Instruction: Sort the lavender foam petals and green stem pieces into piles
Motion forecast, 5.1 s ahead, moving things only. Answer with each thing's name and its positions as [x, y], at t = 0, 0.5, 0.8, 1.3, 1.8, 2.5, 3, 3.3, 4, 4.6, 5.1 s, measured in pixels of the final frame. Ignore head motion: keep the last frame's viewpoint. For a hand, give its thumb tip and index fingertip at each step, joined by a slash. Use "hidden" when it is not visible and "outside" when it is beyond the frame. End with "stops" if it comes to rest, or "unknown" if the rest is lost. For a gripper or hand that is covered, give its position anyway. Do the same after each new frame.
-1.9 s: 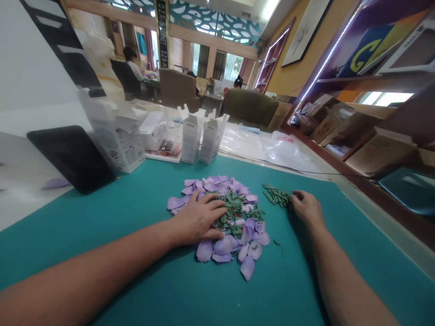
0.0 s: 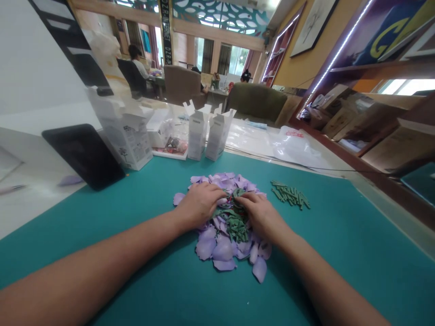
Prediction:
left hand: [217, 202]/[226, 200] [215, 198]/[224, 197] [213, 198]/[220, 197] [206, 203]/[211, 201] [203, 190]/[205, 192] [226, 235]/[234, 220] [226, 236]/[236, 224] [221, 205]/[225, 205] [211, 277]/[212, 252] [219, 263]/[204, 241] [217, 244]/[207, 246]
right hand: [249, 210]/[233, 199] [262, 199]/[248, 193] [252, 208]/[237, 207] [246, 216]/[228, 216] [261, 207]/[247, 211] [275, 199]/[263, 199] [270, 206]/[258, 206] [286, 206]/[275, 204] [269, 219]/[259, 218] [256, 276]/[263, 292] [281, 213]/[275, 214]

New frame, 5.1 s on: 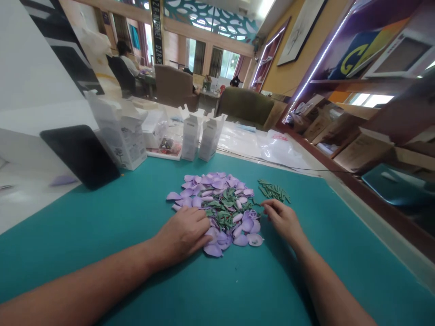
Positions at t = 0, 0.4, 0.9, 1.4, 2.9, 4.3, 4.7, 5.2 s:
lavender foam bud: hidden hidden hidden [244, 221] hidden [279, 212] stops
lavender foam bud: hidden hidden hidden hidden hidden [232, 185] [239, 185] [296, 203]
left hand: [210, 233]/[201, 236] [208, 232]/[199, 236] [245, 301]/[243, 301] [232, 265]/[228, 267] [229, 255]/[226, 261] [230, 257]/[227, 261] [229, 257]/[226, 261] [230, 254]/[226, 262]
right hand: [265, 206]/[260, 208] [250, 204]/[246, 205] [241, 220]/[235, 219] [249, 225]/[242, 223] [272, 201]/[268, 202] [241, 192]/[235, 193] [241, 189]/[240, 189] [293, 203]/[293, 207]

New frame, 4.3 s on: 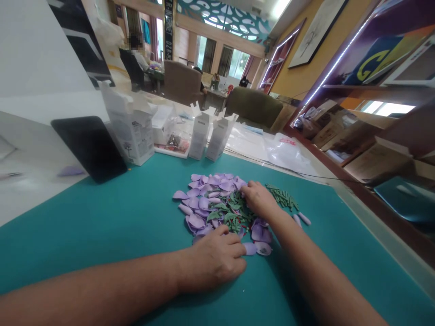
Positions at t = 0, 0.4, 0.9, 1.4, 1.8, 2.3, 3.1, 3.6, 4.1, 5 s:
lavender foam bud: [241, 187] [250, 188] [309, 212] [299, 211] hidden hidden [296, 217] stops
left hand: [238, 265]/[235, 268] [238, 264]/[234, 268] [239, 261]/[234, 269] [240, 263]/[235, 270] [240, 263]/[235, 271] [239, 262]/[232, 271] [239, 265]/[232, 270] [238, 269]/[231, 272] [237, 271]/[231, 275] [214, 213]/[211, 217]
right hand: [248, 195]/[242, 195] [250, 192]/[247, 192] [302, 210]/[301, 214] [291, 214]/[289, 212] [302, 202]/[298, 198] [283, 196]/[286, 196] [260, 190]/[257, 190] [247, 192]/[245, 190] [212, 195]/[207, 197] unknown

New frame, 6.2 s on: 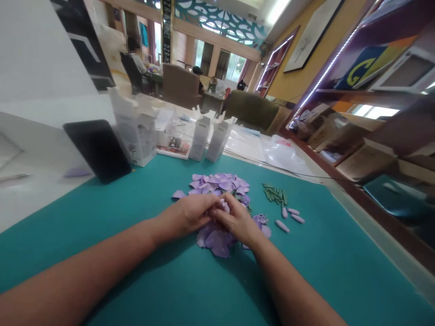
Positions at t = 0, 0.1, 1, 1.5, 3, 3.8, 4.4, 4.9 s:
bunch of lavender foam buds: [224, 206] [229, 210] [291, 217] [285, 216] [291, 217] stops
left hand: [214, 215]/[219, 211] [216, 217]/[224, 211] [209, 208]/[211, 209] [209, 209]/[210, 212] [190, 183]/[193, 180] [201, 222]/[200, 215] [201, 213]/[202, 208] [203, 207]/[202, 205]
right hand: [209, 212]/[216, 209] [216, 214]/[218, 210] [288, 216]/[288, 211] [279, 215]/[279, 207] [203, 186]/[203, 187] [229, 189]/[226, 188] [224, 195]/[211, 187] [218, 177]/[216, 176]

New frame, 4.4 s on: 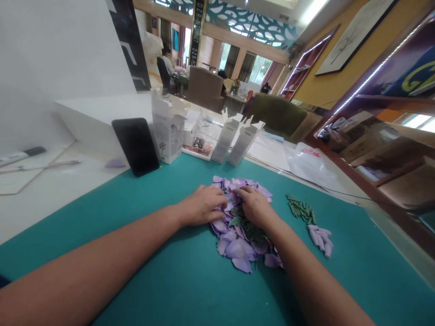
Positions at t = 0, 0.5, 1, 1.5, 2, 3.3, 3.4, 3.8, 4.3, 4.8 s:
left hand: [223, 218]/[224, 212] [225, 211]/[224, 210] [227, 214]/[230, 205] [229, 220]/[229, 209] [229, 217]/[227, 208] [231, 213]/[228, 210] [232, 214]/[229, 210] [233, 214]/[228, 211] [233, 214]/[229, 210] [229, 215]/[229, 211]
right hand: [246, 202]/[232, 191] [241, 181]/[237, 180] [234, 184]/[233, 179] [251, 180]/[248, 180] [252, 188]/[250, 189] [333, 233]/[328, 228] [335, 231]/[329, 228] [337, 227]/[328, 224] [365, 234]/[346, 228] [276, 198]/[268, 194]

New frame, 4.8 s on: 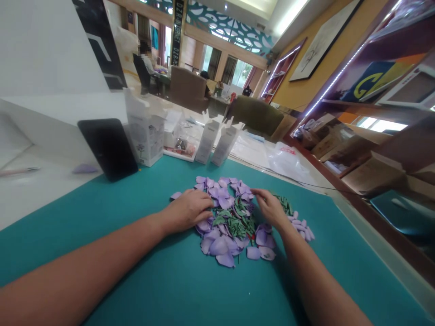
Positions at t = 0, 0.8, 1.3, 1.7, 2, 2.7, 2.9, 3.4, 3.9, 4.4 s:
left hand: [212, 214]/[213, 211] [209, 219]/[216, 206] [213, 221]/[213, 215] [203, 205]/[208, 203] [205, 210]/[208, 203] [208, 212]/[216, 200] [206, 203]/[212, 195] [211, 219]/[217, 219] [195, 195]/[198, 193] [198, 204]/[202, 199]
right hand: [257, 195]/[250, 192] [229, 202]/[217, 203] [230, 200]/[218, 197] [221, 196]/[209, 198] [255, 201]/[241, 200] [260, 212]/[246, 209] [265, 206]/[252, 204] [234, 219]/[219, 216] [231, 223]/[215, 217] [239, 220]/[222, 218]

